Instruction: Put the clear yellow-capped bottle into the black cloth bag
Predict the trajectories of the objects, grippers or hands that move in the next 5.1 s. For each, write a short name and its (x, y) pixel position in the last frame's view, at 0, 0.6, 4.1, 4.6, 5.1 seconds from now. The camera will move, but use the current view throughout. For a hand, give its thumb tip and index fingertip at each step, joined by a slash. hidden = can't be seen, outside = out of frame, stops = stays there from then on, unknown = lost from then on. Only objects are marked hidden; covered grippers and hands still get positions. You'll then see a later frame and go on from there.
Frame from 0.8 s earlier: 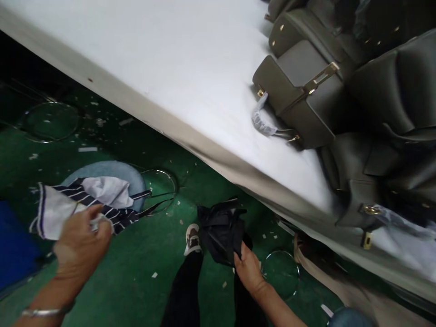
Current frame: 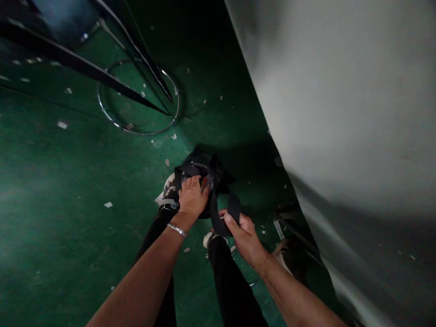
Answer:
black cloth bag: (204, 182) (197, 184) (238, 171) (231, 171) (229, 168)
clear yellow-capped bottle: hidden hidden (259, 199) (264, 197) (254, 188)
left hand: (207, 186)/(200, 178) (196, 184)/(195, 186) (233, 171)/(230, 173) (228, 171)/(227, 173) (230, 169)/(228, 171)
right hand: (227, 214)/(218, 217) (262, 199)/(263, 200) (274, 204)/(277, 195) (268, 207)/(281, 196) (262, 199)/(274, 183)

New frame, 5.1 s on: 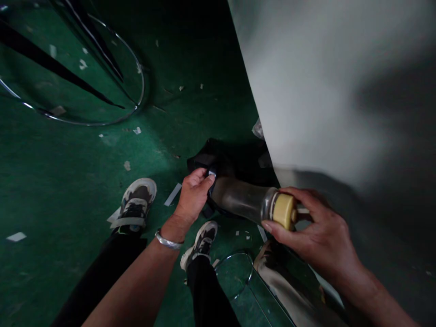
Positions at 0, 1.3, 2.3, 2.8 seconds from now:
black cloth bag: (215, 173) (202, 166) (188, 162) (191, 166)
clear yellow-capped bottle: (253, 202) (204, 179) (185, 168) (188, 174)
left hand: (217, 174)/(214, 176) (199, 166)/(193, 169) (177, 179)/(175, 174) (194, 181)/(185, 164)
right hand: (267, 219)/(280, 193) (201, 177)/(209, 179) (190, 171)/(194, 169) (198, 185)/(196, 181)

